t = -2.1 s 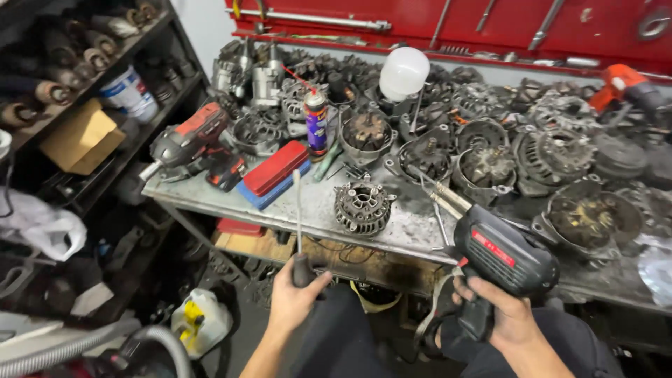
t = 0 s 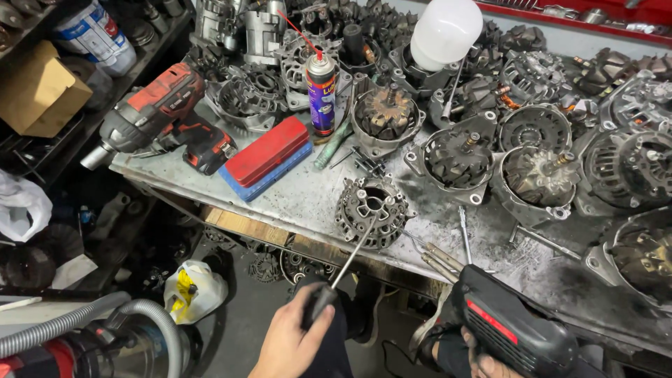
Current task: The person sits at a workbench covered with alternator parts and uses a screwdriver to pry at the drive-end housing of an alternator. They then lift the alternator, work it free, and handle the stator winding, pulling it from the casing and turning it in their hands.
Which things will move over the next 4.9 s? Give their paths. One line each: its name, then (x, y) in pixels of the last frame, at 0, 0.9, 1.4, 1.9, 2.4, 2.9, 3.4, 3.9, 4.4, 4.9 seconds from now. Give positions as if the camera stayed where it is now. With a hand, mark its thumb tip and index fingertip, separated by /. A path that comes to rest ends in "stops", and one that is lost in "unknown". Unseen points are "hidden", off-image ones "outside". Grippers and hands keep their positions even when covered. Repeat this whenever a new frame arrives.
black-handled flat screwdriver: (333, 288) (339, 291) (345, 290) (349, 297) (348, 299) (347, 300) (352, 304) (351, 299) stops
left hand: (328, 313)/(325, 289) (331, 321)/(326, 291) (332, 322)/(330, 298) (330, 314)/(342, 313) (336, 318)/(346, 312) (339, 325)/(340, 309) (343, 324)/(351, 317) (337, 310)/(353, 313) (340, 305)/(360, 312) (348, 315)/(354, 316)

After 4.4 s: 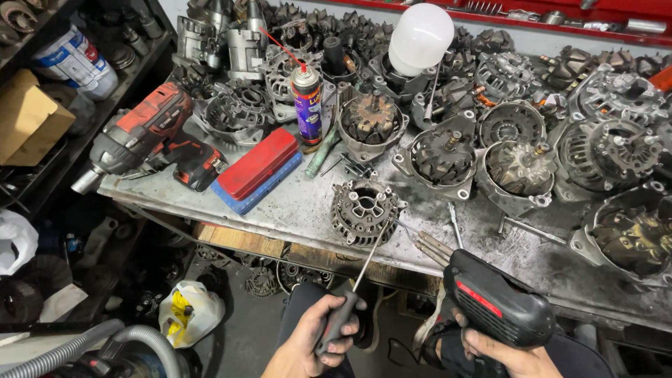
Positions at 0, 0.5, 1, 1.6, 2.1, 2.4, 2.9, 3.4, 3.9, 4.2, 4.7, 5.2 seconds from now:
left hand: (339, 301)/(358, 306) (348, 308)/(353, 310) (352, 314)/(351, 306) (350, 319)/(346, 308) (351, 316)/(346, 307) (355, 311)/(350, 302) (360, 309)/(363, 313) (362, 318)/(355, 310) (362, 310)/(367, 314) (361, 307)/(360, 309) (353, 298)/(362, 305) (371, 311)/(371, 314)
right hand: (472, 340)/(468, 292) (471, 344)/(465, 298) (466, 344)/(462, 303) (466, 341)/(461, 307) (467, 338)/(460, 295) (467, 336)/(460, 297) (471, 338)/(465, 297) (470, 342)/(464, 295) (470, 341)/(465, 294) (472, 341)/(467, 290) (473, 340)/(466, 291) (468, 336)/(461, 294)

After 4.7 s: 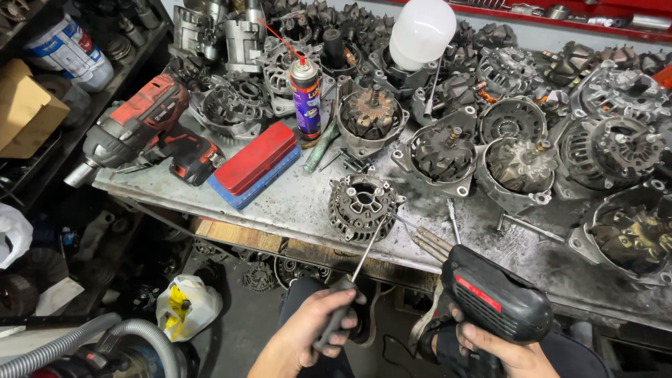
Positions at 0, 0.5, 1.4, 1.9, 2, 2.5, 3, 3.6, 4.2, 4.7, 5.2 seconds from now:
black-handled flat screwdriver: (353, 280) (361, 283) (353, 284) (356, 283) (357, 283) (354, 288) (320, 227) (327, 211) (300, 246) (320, 280) (327, 285)
black soldering gun with red label: (490, 293) (487, 293) (492, 292) (495, 293) (495, 293) (492, 294) (491, 285) (505, 299) (489, 305) (484, 299) (479, 300)
left hand: (349, 293)/(358, 300) (367, 306)/(367, 309) (345, 296)/(353, 305) (358, 299)/(363, 302) (359, 301)/(360, 308) (359, 308)/(358, 308) (356, 267)/(312, 224) (355, 248)/(327, 227) (318, 263)/(304, 267) (318, 302)/(323, 288) (324, 305)/(329, 295)
right hand: (468, 333)/(461, 284) (463, 330)/(457, 287) (472, 334)/(465, 281) (472, 335)/(466, 283) (474, 336)/(466, 286) (472, 338)/(463, 293) (472, 327)/(464, 286) (481, 343)/(471, 315) (470, 350)/(460, 299) (466, 340)/(457, 302) (458, 347)/(455, 302)

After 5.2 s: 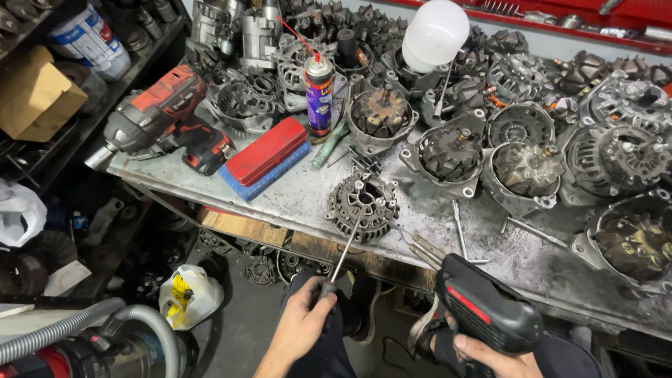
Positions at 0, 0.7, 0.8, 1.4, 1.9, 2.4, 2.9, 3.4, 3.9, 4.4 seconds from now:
black-handled flat screwdriver: (333, 279) (335, 280) (337, 280) (334, 279) (341, 286) (347, 289) (353, 292) stops
black soldering gun with red label: (484, 302) (468, 309) (471, 308) (478, 306) (478, 304) (479, 305) (481, 306) stops
left hand: (330, 299)/(334, 289) (330, 303)/(332, 284) (332, 304)/(333, 285) (333, 306)/(330, 281) (338, 312)/(336, 291) (345, 311)/(344, 292) (355, 306)/(358, 312) (356, 312)/(354, 317) (357, 310)/(354, 322) (358, 311)/(353, 325)
right hand: (461, 348)/(460, 303) (447, 353)/(453, 318) (447, 352)/(453, 316) (454, 351)/(453, 313) (455, 351)/(453, 313) (456, 351)/(454, 311) (459, 353)/(456, 312) stops

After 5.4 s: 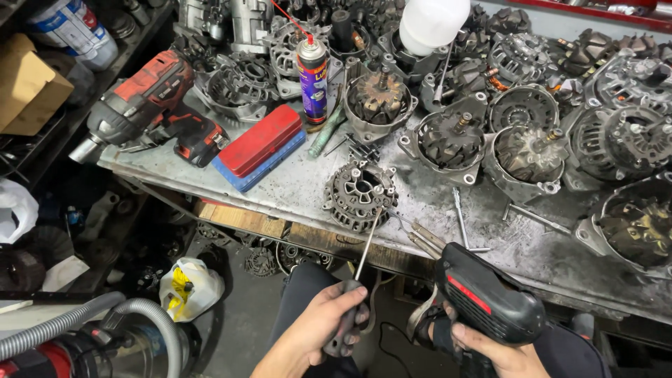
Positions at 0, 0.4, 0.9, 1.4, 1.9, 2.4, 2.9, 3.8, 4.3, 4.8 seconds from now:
black-handled flat screwdriver: (357, 277) (353, 276) (353, 277) (353, 275) (347, 274) (344, 273) (342, 274) (333, 273) (326, 280) (269, 240)
black soldering gun with red label: (484, 293) (485, 291) (484, 291) (483, 290) (482, 290) (492, 281) (478, 287) (478, 283) (478, 285) (483, 287)
left hand: (360, 291)/(363, 297) (357, 290)/(357, 298) (359, 289)/(362, 301) (360, 293)/(354, 307) (355, 299)/(344, 294) (344, 304)/(336, 291) (342, 305)/(336, 293) (337, 305)/(328, 290) (326, 314)/(319, 302) (265, 262)/(269, 254)
right hand: (458, 333)/(455, 292) (461, 335)/(459, 287) (460, 331)/(457, 288) (459, 333)/(456, 289) (459, 331)/(455, 290) (473, 321)/(459, 277) (455, 331)/(451, 283) (457, 330)/(448, 301) (446, 325)/(433, 294) (459, 333)/(455, 278)

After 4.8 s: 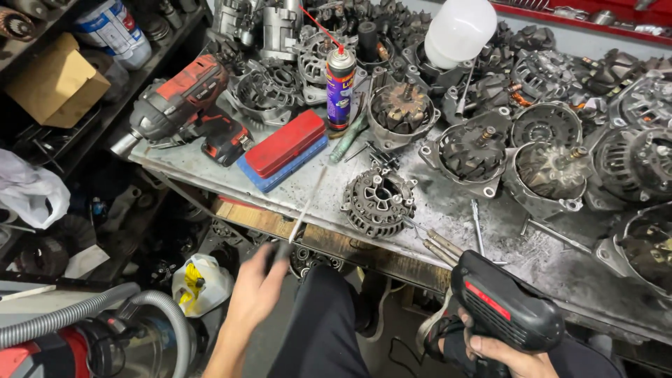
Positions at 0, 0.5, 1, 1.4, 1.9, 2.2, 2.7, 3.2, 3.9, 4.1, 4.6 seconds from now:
black-handled flat screwdriver: (291, 239) (317, 192) (316, 185) (316, 185) (316, 185) (316, 185) (316, 185) (316, 185) (314, 184) (315, 183) (303, 187)
black soldering gun with red label: (501, 300) (500, 300) (499, 302) (501, 303) (498, 305) (500, 307) (497, 309) (504, 306) (493, 310) stops
red and black cordless impact wrench: (185, 105) (185, 105) (185, 105) (185, 105) (192, 99) (213, 104) stops
left hand: (283, 261)/(287, 254) (309, 208)/(303, 191) (301, 196)/(280, 176) (156, 112)/(95, 76) (191, 112)/(151, 90) (228, 94)/(183, 88) (216, 75)/(140, 79) (212, 55)/(144, 66) (296, 210)/(278, 185) (290, 201)/(280, 188) (300, 213)/(281, 189)
right hand: (475, 346)/(473, 290) (473, 346)/(471, 296) (474, 348)/(473, 291) (476, 350)/(474, 292) (473, 351)/(471, 293) (476, 353)/(471, 295) (476, 356)/(468, 306) (478, 352)/(474, 292) (472, 357)/(466, 314) (469, 355)/(465, 314) (467, 357)/(466, 320)

